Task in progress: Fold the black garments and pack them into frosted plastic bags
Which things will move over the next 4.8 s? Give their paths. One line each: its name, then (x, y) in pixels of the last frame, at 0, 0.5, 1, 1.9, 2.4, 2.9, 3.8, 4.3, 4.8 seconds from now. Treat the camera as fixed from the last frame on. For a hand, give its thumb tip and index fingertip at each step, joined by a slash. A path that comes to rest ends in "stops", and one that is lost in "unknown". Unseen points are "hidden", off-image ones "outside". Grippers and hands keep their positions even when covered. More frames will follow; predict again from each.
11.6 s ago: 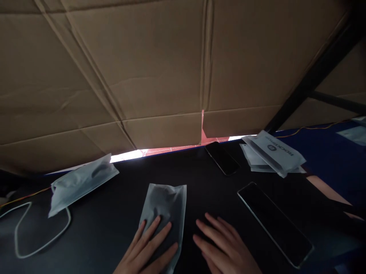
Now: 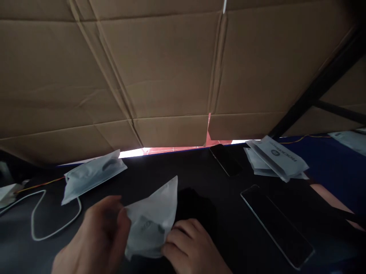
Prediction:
frosted plastic zip bag: (152, 221) (154, 212) (162, 214) (163, 223) (169, 223) (171, 228) (181, 226) (171, 225) (162, 228)
black garment: (194, 217) (192, 216) (191, 224) (193, 219) (186, 236) hidden hidden hidden hidden
left hand: (127, 216)/(119, 202) (138, 205)/(150, 196) (151, 209)/(164, 196) (164, 237)/(169, 206) (161, 225)/(169, 201) (181, 252)/(180, 210) (186, 261)/(183, 209) (181, 236)/(179, 207) (188, 272)/(183, 213)
right hand: (165, 245)/(163, 253) (172, 254)/(161, 243) (208, 234)/(193, 216) (157, 240)/(151, 229) (183, 259)/(188, 219) (173, 244)/(165, 231) (170, 268)/(163, 245) (177, 261)/(168, 228) (179, 238)/(174, 208)

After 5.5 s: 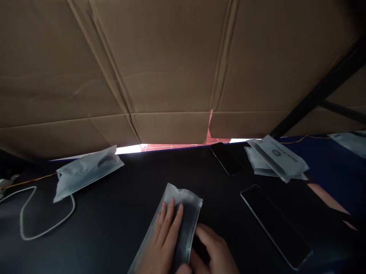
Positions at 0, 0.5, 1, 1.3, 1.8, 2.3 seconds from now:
frosted plastic zip bag: (169, 230) (168, 231) (166, 230) (165, 229) (170, 225) (176, 248)
black garment: (181, 237) (179, 237) (182, 238) (181, 235) (174, 232) hidden
right hand: (187, 247)/(182, 231) (182, 247)/(176, 221) (186, 238)/(198, 222) (192, 231)/(196, 211) (193, 217)/(190, 228) (205, 206)/(198, 206)

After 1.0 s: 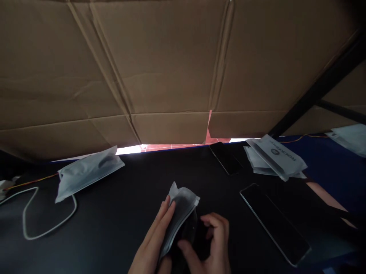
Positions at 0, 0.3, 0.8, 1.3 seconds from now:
frosted plastic zip bag: (166, 228) (166, 227) (170, 223) (176, 245)
black garment: (182, 236) (181, 232) (174, 229) hidden
right hand: (186, 235)/(197, 220) (192, 229)/(196, 209) (192, 215)/(190, 226) (204, 204)/(197, 204)

